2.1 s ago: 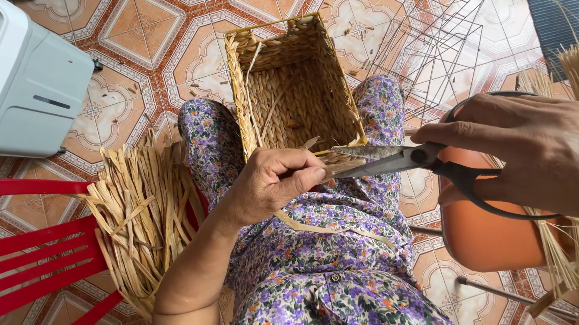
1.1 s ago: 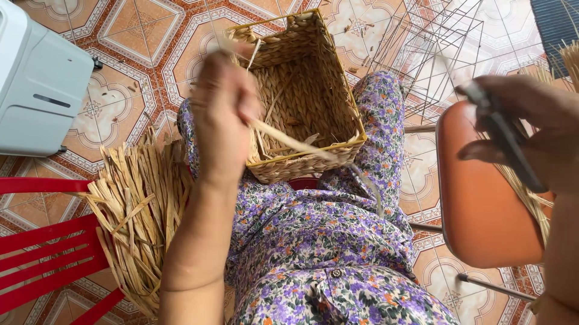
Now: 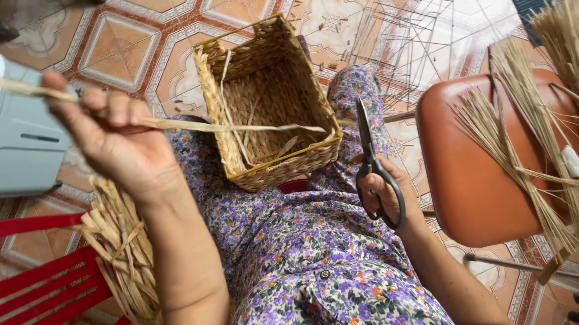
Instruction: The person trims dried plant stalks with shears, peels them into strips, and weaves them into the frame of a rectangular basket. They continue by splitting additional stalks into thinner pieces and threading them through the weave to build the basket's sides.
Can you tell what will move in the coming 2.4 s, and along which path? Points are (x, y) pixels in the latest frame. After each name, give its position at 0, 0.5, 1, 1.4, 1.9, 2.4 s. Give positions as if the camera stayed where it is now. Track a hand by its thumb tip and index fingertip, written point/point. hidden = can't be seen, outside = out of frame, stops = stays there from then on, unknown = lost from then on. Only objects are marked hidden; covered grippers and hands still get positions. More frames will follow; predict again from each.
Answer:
black metal shears: (369, 158) (496, 128) (532, 148) outside (485, 71) (465, 75)
thin pale stalk strip: (167, 124) (298, 139) (277, 139) stops
brown dried stalk: (497, 99) outside outside (574, 114) (448, 89) (390, 120)
left hand: (59, 103)/(57, 79) (285, 139)/(290, 135) (280, 140)/(282, 121) (309, 137)/(317, 123) (412, 211)/(456, 219) (339, 168)/(342, 164)
right hand: (365, 179)/(354, 162) (466, 153)/(488, 132) (528, 165)/(541, 149) (578, 122)/outside (455, 79)/(467, 60) (444, 76)/(451, 60)

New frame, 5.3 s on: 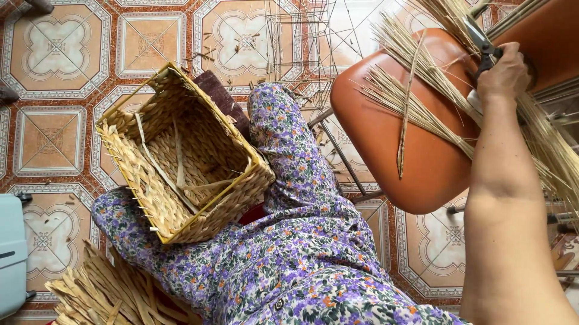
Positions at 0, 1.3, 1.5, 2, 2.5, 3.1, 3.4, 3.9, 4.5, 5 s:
black metal shears: (487, 51) (464, 18) outside outside (290, 168) (430, 117) (349, 130) (299, 160) (254, 207) (256, 223)
long tan dried stalk: hidden outside outside (459, 65) (432, 156) (268, 124) (283, 70) (140, 163) (128, 189) (41, 310)
right hand: (492, 67)/(502, 50) (476, 26)/(481, 16) (471, 1)/outside (396, 2)/outside (317, 168)/(303, 146) (423, 134)/(430, 108) (337, 152)/(337, 128) (285, 185)/(284, 157) (247, 239)/(245, 211) (250, 255)/(245, 213)

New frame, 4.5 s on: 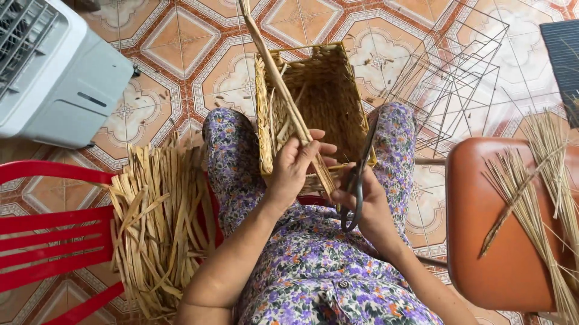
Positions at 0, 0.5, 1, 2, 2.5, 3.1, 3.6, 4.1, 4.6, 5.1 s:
black metal shears: (359, 172) (358, 183) (369, 169) (422, 162) (374, 144) (316, 159) (338, 132) (343, 129) (335, 134) (342, 119)
long tan dried stalk: (285, 95) (202, 131) (233, 151) (307, 146) (287, 134) (328, 124) (309, 136) (308, 137) (306, 144) (304, 146)
left hand: (314, 143)/(323, 135) (266, 121)/(269, 111) (304, 137)/(305, 129) (256, 219)/(265, 205) (254, 155)/(280, 152) (308, 136)/(319, 135) (306, 151)/(295, 146) (308, 150)/(299, 145) (306, 149)/(299, 146) (299, 152)/(296, 152)
right hand: (336, 192)/(346, 170) (342, 202)/(350, 171) (352, 187)/(354, 169) (407, 174)/(409, 152) (351, 173)/(356, 137) (298, 170)/(309, 140) (317, 149)/(326, 123) (316, 146)/(330, 121) (313, 148)/(324, 126) (318, 142)/(324, 122)

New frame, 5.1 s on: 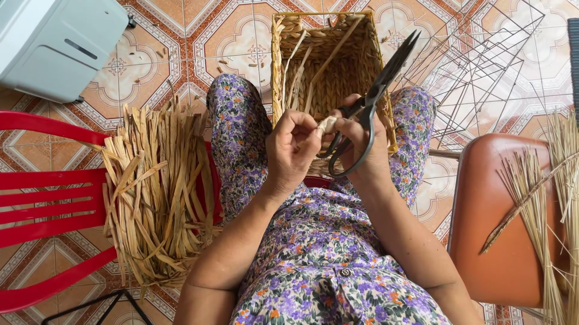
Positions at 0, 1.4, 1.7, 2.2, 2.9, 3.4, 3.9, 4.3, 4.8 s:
black metal shears: (369, 99) (441, 95) (460, 100) (413, 95) (417, 96) (410, 97) (388, 99) (409, 95) (431, 96)
long tan dried stalk: (326, 125) (305, 114) (310, 101) (334, 112) (316, 101) (334, 107) (330, 107) (326, 110) (308, 104)
left hand: (321, 129)/(317, 129) (287, 104)/(303, 96) (236, 90)/(263, 75) (249, 99)/(273, 77) (273, 94)/(291, 77) (267, 99)/(271, 72) (302, 104)/(314, 93) (264, 95)/(271, 74) (267, 92)/(284, 83)
right hand: (340, 122)/(349, 101) (417, 98)/(426, 87) (442, 103)/(429, 89) (368, 102)/(387, 92) (381, 109)/(391, 92) (368, 104)/(384, 90) (348, 114)/(365, 95) (366, 103)/(382, 93) (384, 105)/(403, 93)

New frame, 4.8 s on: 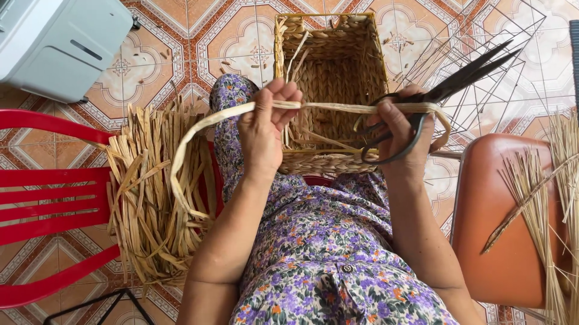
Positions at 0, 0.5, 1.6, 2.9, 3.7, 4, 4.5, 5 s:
black metal shears: (430, 97) (476, 103) (338, 154) (349, 188) (453, 193) (475, 183) (370, 156) (359, 154)
long tan dried stalk: (308, 106) (304, 101) (323, 149) (302, 106) (255, 119) (255, 137) (324, 149) (331, 144)
left hand: (267, 93)/(284, 84) (213, 87)/(227, 75) (343, 184)/(337, 193) (291, 54)/(314, 42) (250, 79)/(265, 79) (247, 97)/(260, 97) (333, 143)/(337, 131) (344, 144)/(346, 135)
right hand: (383, 106)/(402, 95) (427, 107)/(449, 95) (324, 164)/(323, 145) (347, 214)/(335, 205) (434, 208)/(441, 180) (452, 205)/(469, 179) (351, 193)/(367, 140) (337, 192)/(361, 142)

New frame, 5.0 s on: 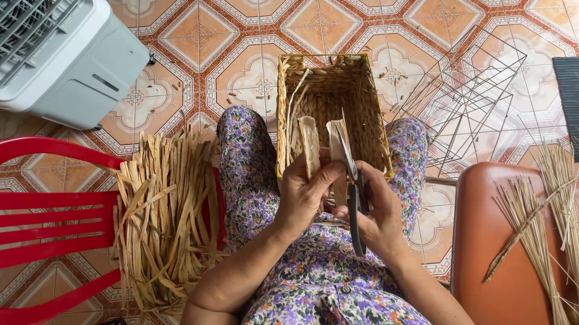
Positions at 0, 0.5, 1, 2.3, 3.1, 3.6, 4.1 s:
black metal shears: (353, 176) (354, 178) (380, 167) (358, 187) (361, 169) (357, 182) (355, 183)
right hand: (333, 213)/(355, 165) (343, 204)/(354, 168) (353, 191)/(368, 158) (341, 204)/(347, 168) (346, 191)/(348, 169) (340, 198)/(347, 169) (339, 202)/(345, 171)

